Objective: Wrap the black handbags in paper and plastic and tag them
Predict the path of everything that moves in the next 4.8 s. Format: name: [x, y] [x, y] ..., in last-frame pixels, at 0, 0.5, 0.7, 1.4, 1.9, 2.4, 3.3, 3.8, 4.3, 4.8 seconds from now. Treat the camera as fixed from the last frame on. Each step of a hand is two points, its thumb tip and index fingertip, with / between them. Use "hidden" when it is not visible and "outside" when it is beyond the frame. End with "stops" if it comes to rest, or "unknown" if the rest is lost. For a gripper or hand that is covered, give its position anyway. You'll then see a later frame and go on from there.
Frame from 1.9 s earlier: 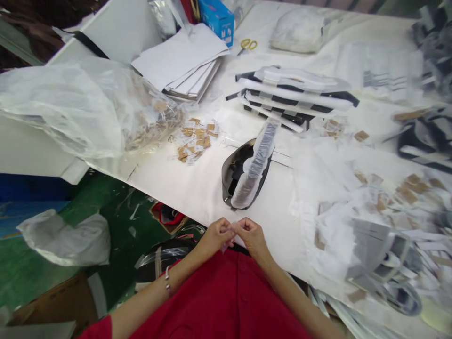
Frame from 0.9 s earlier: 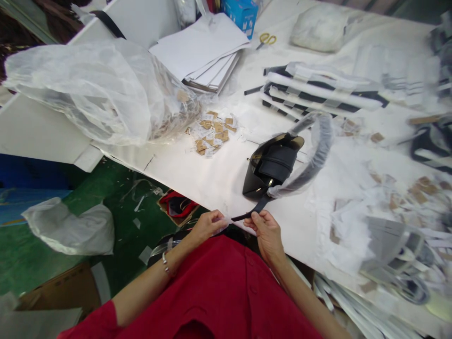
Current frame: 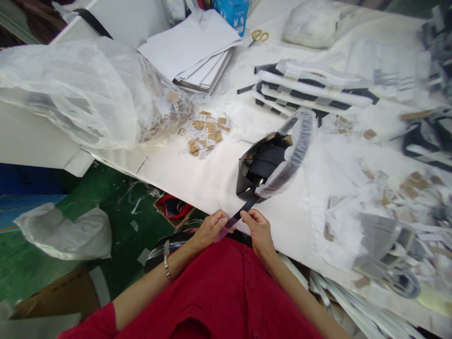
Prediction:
small clear plastic sleeve: [225, 230] [247, 211] [249, 204] [245, 216] [249, 203] [244, 214] [252, 217] [255, 220] [247, 219] [248, 209]
left hand: [230, 219]/[230, 223] [249, 205]/[243, 210] [251, 195]/[247, 199] [246, 200]/[246, 205] [246, 216]/[253, 209] [254, 199]/[251, 207] [258, 201]/[253, 205] [261, 203]/[255, 205] [256, 204]/[253, 210] [253, 207]/[252, 214]
right hand: [243, 212]/[244, 218] [268, 214]/[263, 213] [266, 212]/[262, 210] [251, 197]/[252, 204] [251, 197]/[253, 205] [251, 194]/[251, 203] [399, 277]/[391, 275] [407, 295]/[399, 294] [331, 269]/[326, 268] [253, 205]/[256, 210]

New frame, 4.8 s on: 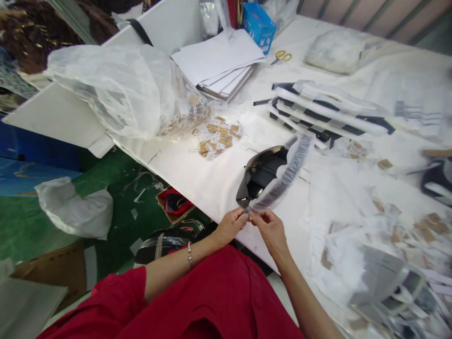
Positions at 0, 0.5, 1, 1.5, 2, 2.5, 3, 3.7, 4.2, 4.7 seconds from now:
black handbag: [267, 176] [266, 175] [268, 176] [267, 174] [268, 175] [269, 178] [264, 179] [262, 177] [269, 175] [265, 159]
small clear plastic sleeve: [245, 216] [244, 217] [235, 230] [233, 227] [244, 218] [248, 218] hidden hidden [293, 207] [293, 207]
left hand: [250, 214]/[248, 222] [248, 212]/[246, 223] [250, 214]/[245, 225] [251, 214]/[248, 225] [249, 215]/[244, 225] [229, 235]/[223, 238] [249, 171]/[255, 177] [266, 204]/[267, 207] [264, 192]/[262, 193] [274, 159]/[273, 150]
right hand: [250, 212]/[253, 218] [253, 217]/[253, 218] [249, 215]/[250, 218] [247, 207]/[240, 208] [244, 206]/[242, 219] [255, 213]/[249, 215] [247, 212]/[269, 204] [306, 203]/[299, 199] [290, 238]/[293, 228] [287, 239]/[292, 227]

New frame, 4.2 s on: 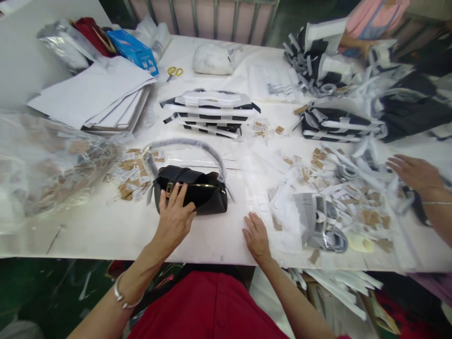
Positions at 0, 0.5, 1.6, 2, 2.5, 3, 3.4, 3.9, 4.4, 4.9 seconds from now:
black handbag: [191, 190] [194, 172] [190, 193] stops
white tissue paper sheet: hidden hidden hidden hidden hidden [272, 171] [268, 167] [273, 170] [210, 177] [185, 187]
left hand: [193, 210]/[194, 211] [201, 168]/[198, 160] [211, 196]/[213, 184] [211, 211]/[222, 201] [218, 248]/[231, 239] [217, 250]/[231, 239] [217, 251]/[231, 239] [217, 252]/[230, 240] [191, 240]/[203, 234] [169, 199]/[174, 200]
right hand: [246, 229]/[245, 218] [246, 230]/[244, 218] [246, 228]/[245, 217] [246, 228]/[245, 216] [249, 227]/[246, 218] [249, 186]/[255, 180] [257, 183]/[256, 184] [290, 175]/[293, 172] [217, 214]/[208, 213] [212, 222]/[204, 217]

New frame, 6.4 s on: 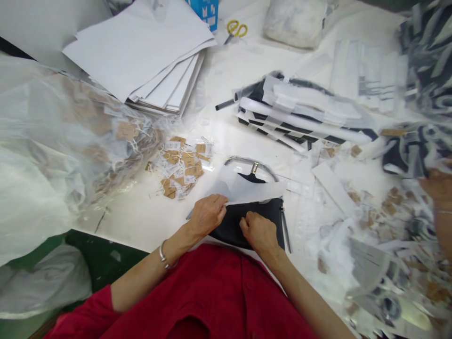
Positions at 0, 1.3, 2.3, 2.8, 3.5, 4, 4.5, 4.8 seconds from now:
white tissue paper sheet: [244, 190] [247, 211] [243, 211] [245, 211] [244, 214] [244, 216] [243, 212] [242, 209]
left hand: [221, 204]/[225, 204] [239, 240]/[248, 232] [232, 236]/[244, 227] [235, 232]/[243, 224] [233, 232]/[240, 227] [233, 235]/[243, 223] [233, 239]/[243, 231] [243, 242]/[245, 228]
right hand: [245, 218]/[247, 225] [247, 243]/[245, 226] [242, 242]/[243, 223] [240, 237]/[240, 219] [243, 239]/[239, 223] [238, 244]/[240, 225] [244, 221]/[237, 212] [243, 215]/[238, 208]

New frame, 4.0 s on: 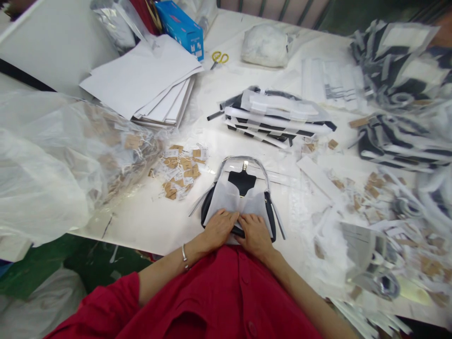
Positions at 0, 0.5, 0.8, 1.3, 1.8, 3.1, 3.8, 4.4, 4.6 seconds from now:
black handbag: [239, 204] [239, 204] [239, 204] [239, 204] [239, 204] [239, 205] [237, 213] [234, 220] [235, 221]
white tissue paper sheet: [239, 206] [236, 200] [235, 195] [237, 192] [238, 182] [242, 173] [238, 199] [234, 220] [236, 222]
left hand: [231, 227]/[239, 215] [231, 229]/[240, 222] [240, 230]/[241, 218] [236, 203]/[239, 196] [238, 203]/[235, 190] [233, 202]/[225, 202] [237, 222]/[239, 208] [237, 224]/[236, 210] [233, 229]/[234, 216]
right hand: [236, 235]/[237, 218] [239, 212]/[233, 206] [239, 207]/[234, 202] [240, 200]/[238, 192] [242, 199]/[238, 190] [239, 209]/[248, 210] [247, 195]/[250, 197] [241, 200]/[240, 199] [243, 222]/[239, 221]

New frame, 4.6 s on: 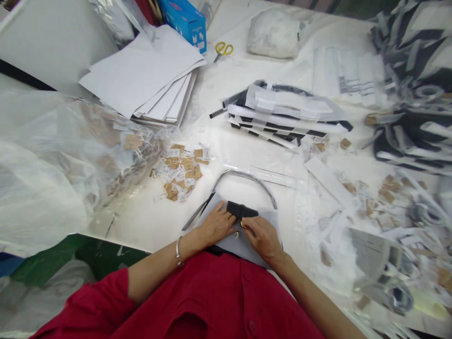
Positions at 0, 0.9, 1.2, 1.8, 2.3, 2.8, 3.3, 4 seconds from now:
black handbag: [237, 230] [243, 223] [242, 223] [243, 222] [251, 204] stops
white tissue paper sheet: [237, 237] [243, 227] [242, 226] [243, 226] [252, 208] stops
left hand: [235, 233]/[237, 220] [233, 238]/[239, 234] [234, 239]/[242, 233] [235, 240]/[242, 235] [225, 237]/[235, 227] [234, 217]/[245, 207] [233, 211]/[248, 207] [247, 230]/[253, 219]
right hand: [246, 227]/[241, 226] [246, 232]/[241, 230] [244, 228]/[240, 227] [243, 227]/[243, 229] [249, 248]/[249, 225] [260, 229]/[257, 210] [260, 220]/[252, 210] [259, 223]/[257, 211]

